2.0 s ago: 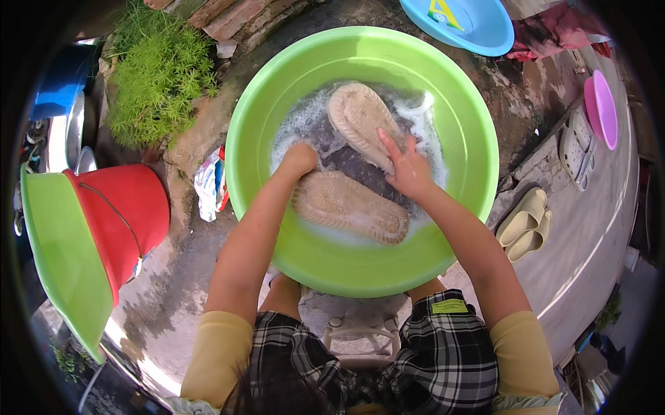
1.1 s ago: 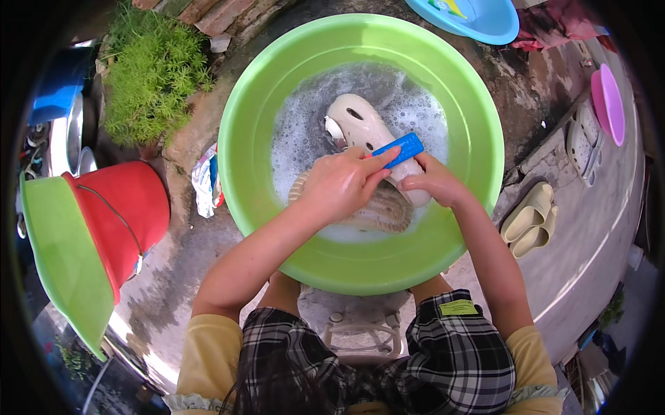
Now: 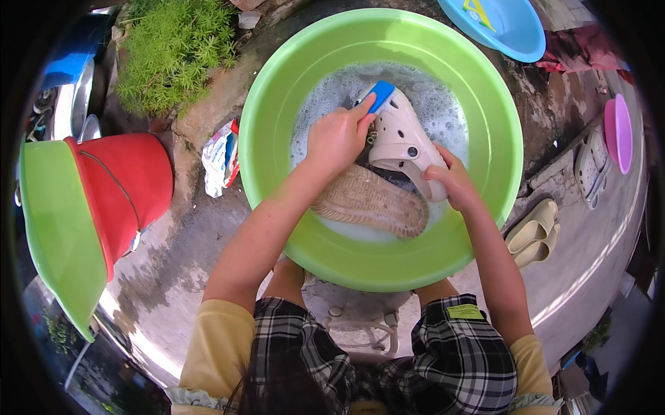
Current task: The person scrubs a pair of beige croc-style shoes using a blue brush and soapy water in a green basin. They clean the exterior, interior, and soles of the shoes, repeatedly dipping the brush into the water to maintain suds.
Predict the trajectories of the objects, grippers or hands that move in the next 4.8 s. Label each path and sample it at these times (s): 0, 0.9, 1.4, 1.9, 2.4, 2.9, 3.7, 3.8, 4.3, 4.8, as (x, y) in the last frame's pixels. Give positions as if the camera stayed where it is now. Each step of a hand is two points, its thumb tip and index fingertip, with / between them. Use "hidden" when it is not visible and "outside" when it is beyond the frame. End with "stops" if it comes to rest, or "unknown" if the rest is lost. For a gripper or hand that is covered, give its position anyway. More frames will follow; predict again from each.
blue scrub brush with red handle: (374, 103) (424, 158) (365, 101) (424, 161) (387, 98) (423, 162) (422, 157) (399, 112) (402, 109) (339, 86)
left hand: (377, 122)/(377, 104) (408, 161)/(417, 140) (376, 131)/(379, 108) (401, 156)/(409, 135) (397, 124)/(399, 104) (411, 163)/(417, 143) (413, 160)/(417, 138) (402, 132)/(401, 112) (404, 134)/(406, 117) (339, 98)/(336, 83)
right hand: (425, 174)/(423, 145) (420, 182)/(422, 148) (420, 179)/(423, 147) (426, 176)/(423, 151) (420, 175)/(432, 147) (420, 181)/(432, 163) (425, 175)/(434, 160) (425, 174)/(433, 159) (424, 179)/(434, 163) (427, 175)/(438, 157)

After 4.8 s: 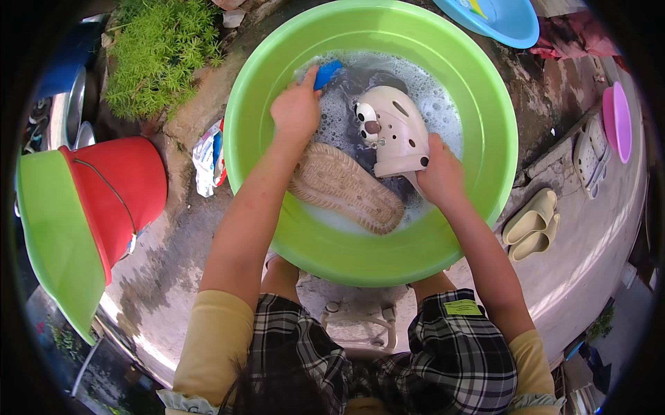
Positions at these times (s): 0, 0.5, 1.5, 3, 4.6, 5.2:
beige croc-style shoe: (398, 139) (397, 136) (408, 149) (425, 127) (412, 128) (407, 128)
blue scrub brush with red handle: (322, 79) (357, 88) (388, 93) (426, 87) (385, 108) (382, 112)
left hand: (323, 91)/(319, 76) (367, 112)/(360, 88) (375, 104)/(373, 88) (401, 85)/(404, 74) (364, 113)/(359, 90) (385, 123)/(366, 85)
right hand: (417, 164)/(428, 145) (417, 169)/(429, 147) (402, 137)/(413, 116) (431, 138)/(449, 94) (412, 117)/(422, 95) (393, 121)/(410, 82)

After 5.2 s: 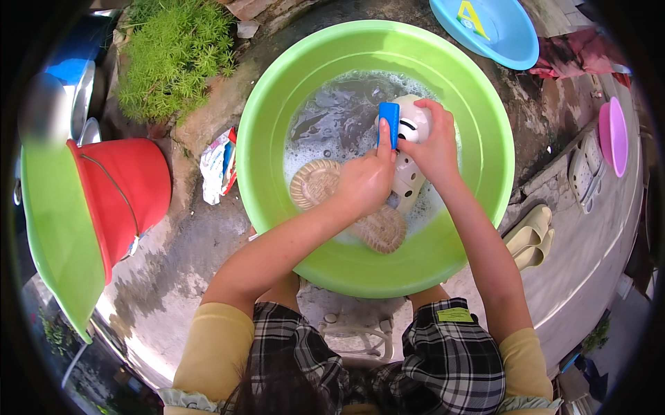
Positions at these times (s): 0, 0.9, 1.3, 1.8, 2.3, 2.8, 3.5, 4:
beige croc-style shoe: (410, 147) (403, 159) (414, 173) (406, 173) (405, 176) (406, 174) (437, 146) (434, 128)
blue scrub brush with red handle: (388, 132) (352, 90) (406, 139) (375, 118) (351, 87) (370, 122) (375, 129) (459, 130)
left hand: (390, 142)/(374, 105) (348, 112)/(349, 85) (392, 151)/(393, 122) (363, 134)/(368, 113) (348, 108)/(354, 89) (372, 133)/(372, 116) (376, 142)/(377, 119) (426, 143)/(432, 110)
right hand: (397, 140)/(415, 104) (399, 149)/(424, 114) (406, 158)/(430, 120) (403, 165)/(424, 127) (407, 171)/(423, 126) (409, 172)/(430, 123) (455, 159)/(478, 117) (440, 161)/(472, 117)

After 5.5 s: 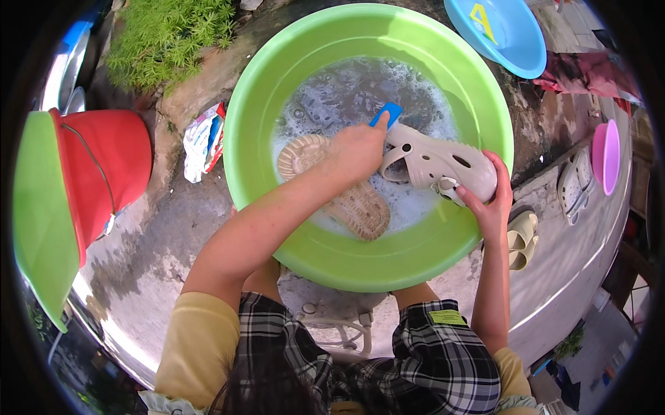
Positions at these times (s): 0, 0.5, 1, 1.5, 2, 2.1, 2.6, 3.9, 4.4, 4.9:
beige croc-style shoe: (437, 165) (431, 152) (437, 162) (431, 155) (435, 159) (434, 156) (436, 158) (429, 147) (428, 145) (407, 150)
blue scrub brush with red handle: (382, 119) (458, 168) (386, 121) (440, 157) (379, 112) (360, 100) (437, 146) (338, 75) (376, 86) (376, 108)
left hand: (376, 141)/(379, 118) (428, 169)/(440, 136) (385, 141)/(391, 116) (422, 163)/(426, 135) (380, 131)/(381, 111) (356, 109)/(356, 91) (421, 161)/(425, 131) (342, 90)/(340, 75) (373, 100)/(368, 81) (387, 113)/(377, 109)
right hand: (456, 187)/(482, 152) (460, 188)/(484, 151) (460, 180)/(484, 148) (459, 177)/(484, 148) (461, 178)/(486, 148) (460, 177)/(485, 147) (460, 178)/(484, 148) (467, 153)/(484, 145) (468, 147)/(478, 145) (445, 136)/(434, 143)

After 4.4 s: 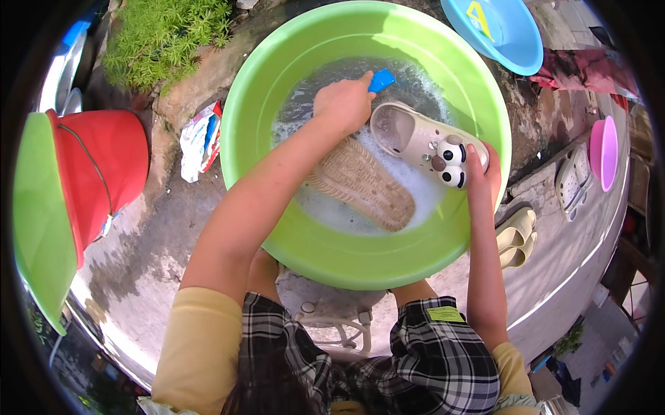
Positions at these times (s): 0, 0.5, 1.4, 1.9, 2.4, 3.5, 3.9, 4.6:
beige croc-style shoe: (428, 143) (407, 148) (415, 126) (413, 134) (413, 131) (416, 130) (411, 142) (399, 141)
blue scrub brush with red handle: (376, 84) (377, 106) (419, 123) (425, 91) (400, 124) (359, 79) (389, 98) (354, 104)
left hand: (373, 98)/(368, 79) (387, 110)/(377, 107) (414, 147)/(417, 103) (415, 119)/(424, 81) (392, 144)/(404, 113) (372, 88)/(359, 101) (399, 126)/(387, 123) (343, 110)/(337, 99)
right hand: (468, 144)/(478, 143) (445, 134)/(434, 141) (456, 132)/(453, 132) (438, 129)/(447, 126) (444, 133)/(452, 129) (459, 139)/(455, 131) (447, 152)/(447, 137) (440, 154)/(443, 141)

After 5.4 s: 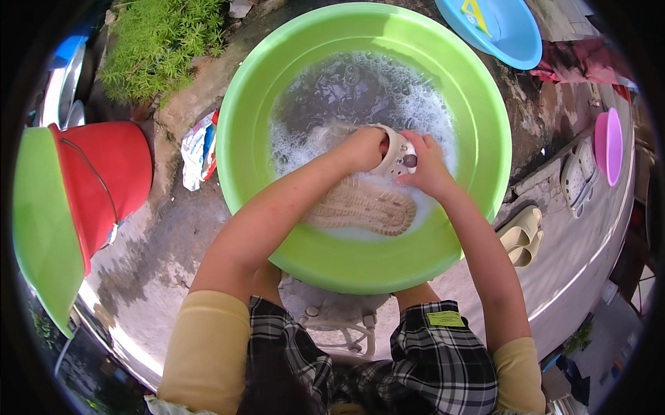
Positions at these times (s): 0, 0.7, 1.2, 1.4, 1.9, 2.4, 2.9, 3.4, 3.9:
beige croc-style shoe: (389, 154) (382, 154) (378, 152) (378, 145) (374, 140) (372, 143) (367, 137) (367, 137) (371, 123)
blue scrub brush with red handle: (356, 124) (361, 137) (360, 147) (369, 145) (376, 135) (365, 126) (350, 117) (345, 137) (329, 113)
left hand: (383, 147)/(379, 140) (357, 136)/(343, 132) (354, 130)/(345, 135) (369, 142)/(362, 144) (368, 133)/(362, 127) (345, 117)/(340, 113) (337, 107)/(328, 108) (319, 123)/(313, 122) (313, 124)/(310, 115)
right hand: (396, 181)/(400, 131) (404, 183)/(398, 138) (403, 179)/(397, 136) (404, 177)/(401, 131) (400, 174)/(399, 128) (401, 170)/(399, 125) (401, 175)/(400, 130) (406, 168)/(404, 126) (399, 153)/(417, 103)

